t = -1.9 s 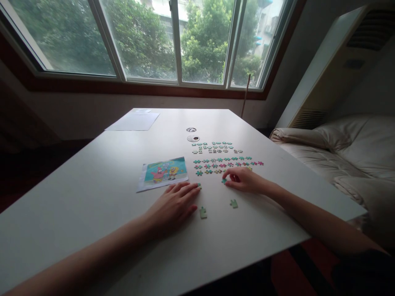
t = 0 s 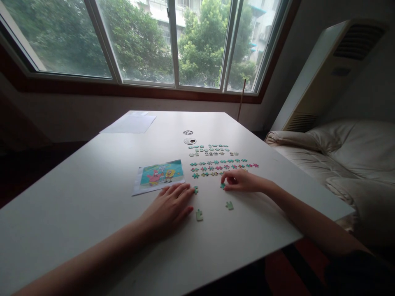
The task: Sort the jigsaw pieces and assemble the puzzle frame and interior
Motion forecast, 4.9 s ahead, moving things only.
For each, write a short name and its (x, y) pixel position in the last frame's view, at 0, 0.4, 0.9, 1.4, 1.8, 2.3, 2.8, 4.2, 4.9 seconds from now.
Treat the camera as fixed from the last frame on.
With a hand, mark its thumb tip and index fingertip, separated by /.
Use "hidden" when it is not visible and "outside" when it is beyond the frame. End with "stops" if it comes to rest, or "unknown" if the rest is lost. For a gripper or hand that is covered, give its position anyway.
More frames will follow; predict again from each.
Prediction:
green edge jigsaw piece: (207, 150) (207, 150) (207, 150) (207, 150) (207, 150) (207, 150) (206, 150) (211, 190) (202, 191)
right hand: (226, 190)/(223, 186) (226, 190)/(223, 186) (227, 162)/(227, 162) (224, 148)/(227, 147) (223, 147)/(226, 146) (206, 151)/(204, 148) (205, 152)/(205, 150) (215, 194)/(212, 189) (202, 195)/(203, 188)

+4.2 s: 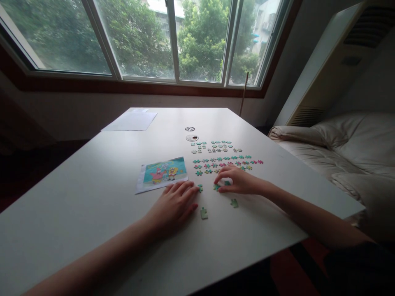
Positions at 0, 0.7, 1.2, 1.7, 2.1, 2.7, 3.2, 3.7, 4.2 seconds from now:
green edge jigsaw piece: (217, 187) (206, 188) stops
right hand: (220, 192)/(217, 187) (207, 192)/(208, 186) (205, 190)/(206, 185) (206, 190)/(207, 186) (229, 185)/(227, 180) (230, 187)/(230, 183) stops

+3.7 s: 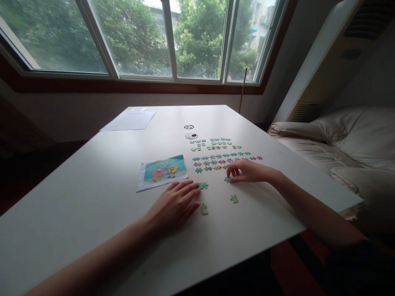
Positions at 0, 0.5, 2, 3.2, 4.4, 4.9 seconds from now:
green edge jigsaw piece: (199, 145) (199, 145) (199, 145) (198, 144) (217, 186) (216, 185)
right hand: (231, 183)/(230, 179) (232, 184)/(230, 180) (211, 147)/(210, 146) (198, 147)/(197, 143) (223, 179)/(223, 180) (219, 190)/(220, 184)

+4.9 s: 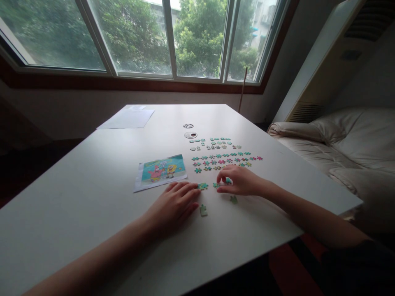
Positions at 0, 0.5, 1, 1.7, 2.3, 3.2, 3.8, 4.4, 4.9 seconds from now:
green edge jigsaw piece: (216, 186) (218, 186) (218, 186) (211, 185) (209, 185) (210, 186) (209, 186) stops
right hand: (219, 191)/(220, 185) (222, 181)/(214, 184) (222, 184)/(220, 182) (210, 191)/(211, 182) (211, 187)/(210, 182) (216, 185)/(214, 181) (214, 188)/(212, 185) (215, 186)/(214, 183) (212, 187)/(211, 186)

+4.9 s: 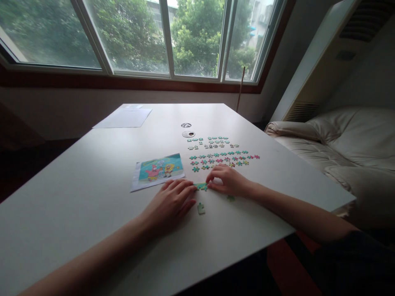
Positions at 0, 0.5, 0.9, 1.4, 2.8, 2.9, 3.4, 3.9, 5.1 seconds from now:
green edge jigsaw piece: (210, 142) (210, 142) (210, 142) (210, 142) (203, 151) (203, 161) (212, 184) (212, 186) (206, 185)
right hand: (209, 186)/(208, 185) (210, 185)/(208, 185) (218, 167)/(216, 167) (222, 144)/(221, 145) (204, 153)/(201, 153) (205, 164)/(203, 163) (212, 180)/(217, 179) (215, 191)/(213, 184) (209, 185)/(208, 182)

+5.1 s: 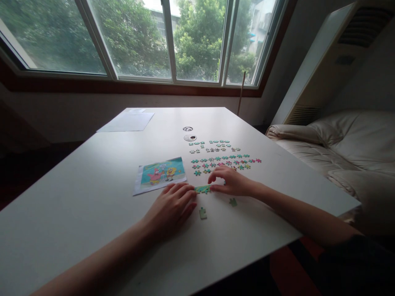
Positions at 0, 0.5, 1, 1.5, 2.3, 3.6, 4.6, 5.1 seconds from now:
left hand: (195, 202)/(199, 196) (195, 203)/(199, 199) (189, 197)/(194, 194) (188, 199)/(195, 191) (190, 214)/(197, 195) (190, 204)/(186, 185) (190, 204)/(187, 184) (191, 206)/(192, 192)
right hand: (211, 189)/(211, 186) (211, 189)/(211, 187) (214, 190)/(213, 185) (221, 182)/(219, 179) (228, 187)/(226, 182) stops

